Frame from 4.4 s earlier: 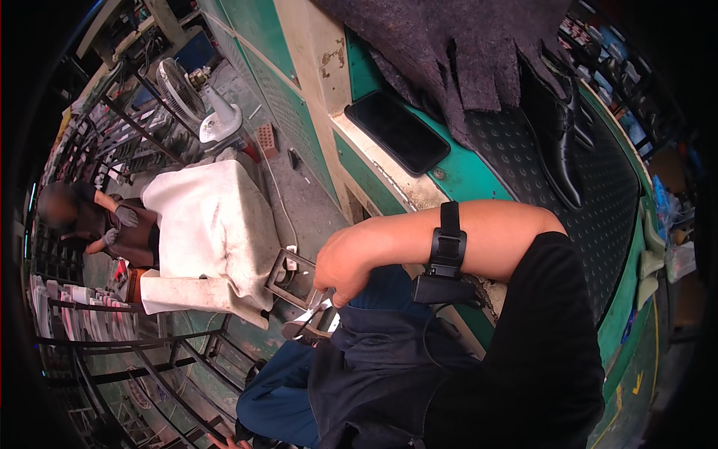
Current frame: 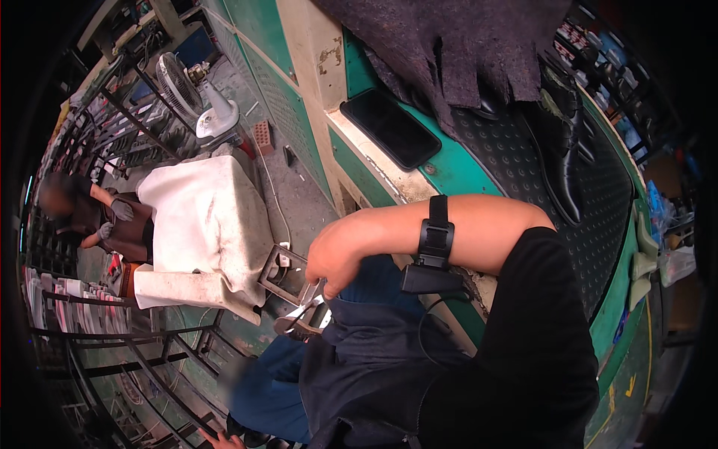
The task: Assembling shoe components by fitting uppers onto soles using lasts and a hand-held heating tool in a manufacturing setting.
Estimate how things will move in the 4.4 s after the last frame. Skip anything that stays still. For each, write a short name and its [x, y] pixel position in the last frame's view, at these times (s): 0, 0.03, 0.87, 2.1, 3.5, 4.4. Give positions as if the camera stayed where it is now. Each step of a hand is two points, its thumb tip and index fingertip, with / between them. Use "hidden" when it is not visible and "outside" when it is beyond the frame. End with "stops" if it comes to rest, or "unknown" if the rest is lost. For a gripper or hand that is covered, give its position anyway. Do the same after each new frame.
black leather shoe: [556, 152] [556, 152] [556, 152] [556, 152] [389, 284] [336, 332]
left hand: [233, 435]/[221, 428] [233, 435]/[221, 428] [233, 433]/[221, 427] [214, 439]/[219, 427] [312, 372]/[321, 314] [267, 300]/[283, 291]
right hand: [332, 298]/[320, 282] [332, 298]/[320, 282] [332, 297]/[318, 280] [426, 117]/[400, 84] [375, 200]/[341, 208] [276, 288]/[274, 304]

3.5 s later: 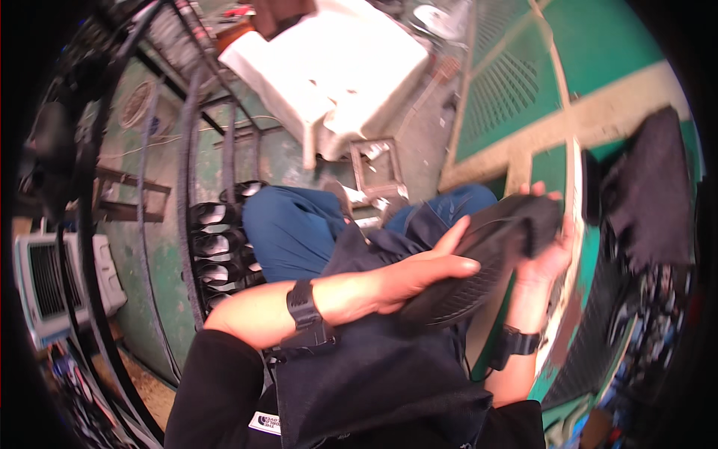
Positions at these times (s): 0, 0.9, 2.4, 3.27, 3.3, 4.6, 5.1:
black leather shoe: [482, 260] [389, 245] [244, 157] [257, 258] [249, 268] hidden hidden
green plastic shoe last: hidden hidden [439, 162] [217, 153] [217, 153] hidden hidden
black leather shoe: [635, 322] [635, 322] [635, 322] [635, 322] [635, 322] [635, 322] [619, 299]
green plastic shoe last: hidden hidden hidden hidden hidden [668, 309] [638, 287]
left hand: [472, 261]/[466, 228] [395, 168]/[408, 176] [239, 260]/[280, 162] [252, 269]/[251, 265] [247, 270]/[247, 267] [285, 184]/[291, 175] [281, 186]/[283, 174]
right hand: [572, 218]/[553, 197] [407, 169]/[387, 175] [474, 184]/[404, 194] [276, 256]/[268, 240] [277, 261]/[269, 246] [644, 199]/[631, 183] [637, 306]/[628, 311]

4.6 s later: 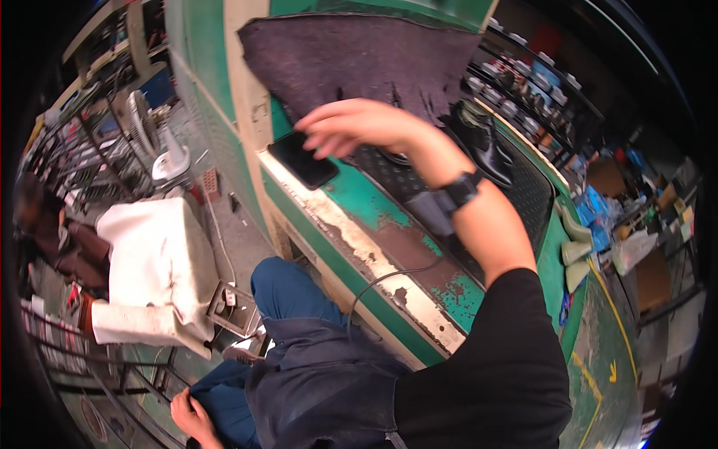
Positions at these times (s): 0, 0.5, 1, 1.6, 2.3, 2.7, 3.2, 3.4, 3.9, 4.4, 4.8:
black leather shoe: [482, 146] [465, 150] [448, 153] [451, 168] [249, 376] [248, 386] [248, 386] [241, 378] [244, 389] [165, 428] outside
green plastic shoe last: [473, 116] [463, 123] [455, 124] [435, 126] hidden hidden hidden hidden hidden [238, 332] [145, 297]
left hand: [188, 400]/[185, 392] [188, 403]/[183, 396] [190, 406]/[186, 398] [221, 361]/[194, 322] [244, 376]/[254, 365] [196, 345]/[194, 339] [196, 348]/[205, 335] [213, 363]/[219, 352] [236, 403]/[242, 386] outside/[176, 418] outside
right hand: [315, 125]/[304, 129] [483, 132]/[485, 141] [448, 120]/[450, 131] [505, 106]/[490, 94] [231, 303]/[232, 310] [212, 340]/[210, 348] [204, 359]/[205, 358] [200, 323]/[202, 338] [196, 311]/[196, 337] [231, 333]/[223, 359] [149, 316]/[148, 333]

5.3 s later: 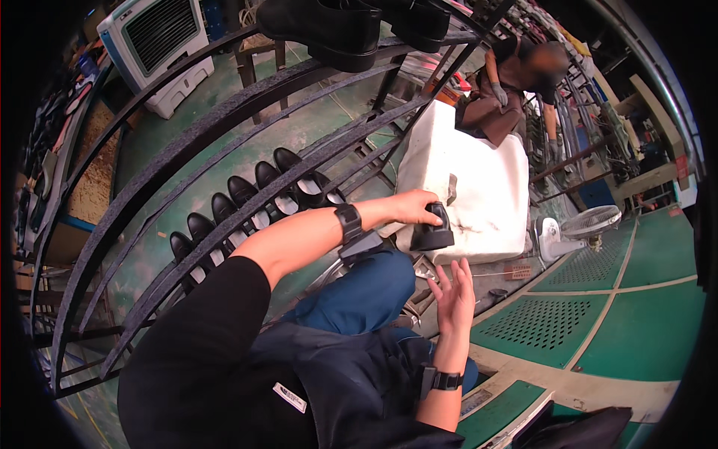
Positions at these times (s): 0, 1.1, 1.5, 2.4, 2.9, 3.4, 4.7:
black leather shoe: [432, 227] hidden hidden [349, 145] stops
black leather shoe: hidden outside hidden hidden outside [393, 339] [380, 332]
left hand: [439, 224]/[437, 211] [397, 235]/[405, 229] [398, 238]/[403, 233] [420, 258]/[424, 255] outside/[533, 443] [404, 319]/[408, 341] [439, 281]/[433, 295]
right hand: [464, 270]/[452, 258] [579, 405]/[575, 389] outside outside unknown

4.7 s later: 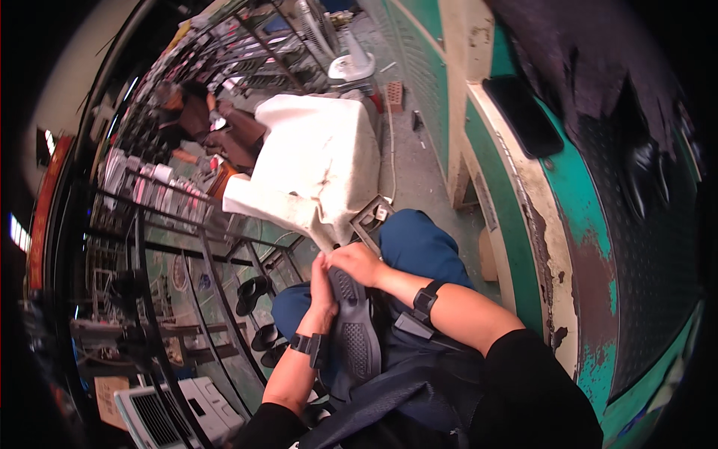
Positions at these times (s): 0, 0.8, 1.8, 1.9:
black leather shoe: [355, 326] [369, 324] [376, 313] [383, 312]
left hand: [320, 257]/[342, 256] [342, 321]/[371, 312] [343, 321]/[368, 312] [347, 332]/[371, 317]
right hand: [331, 255]/[329, 263] [344, 237]/[337, 258] [357, 230]/[354, 237] [366, 233]/[362, 240]

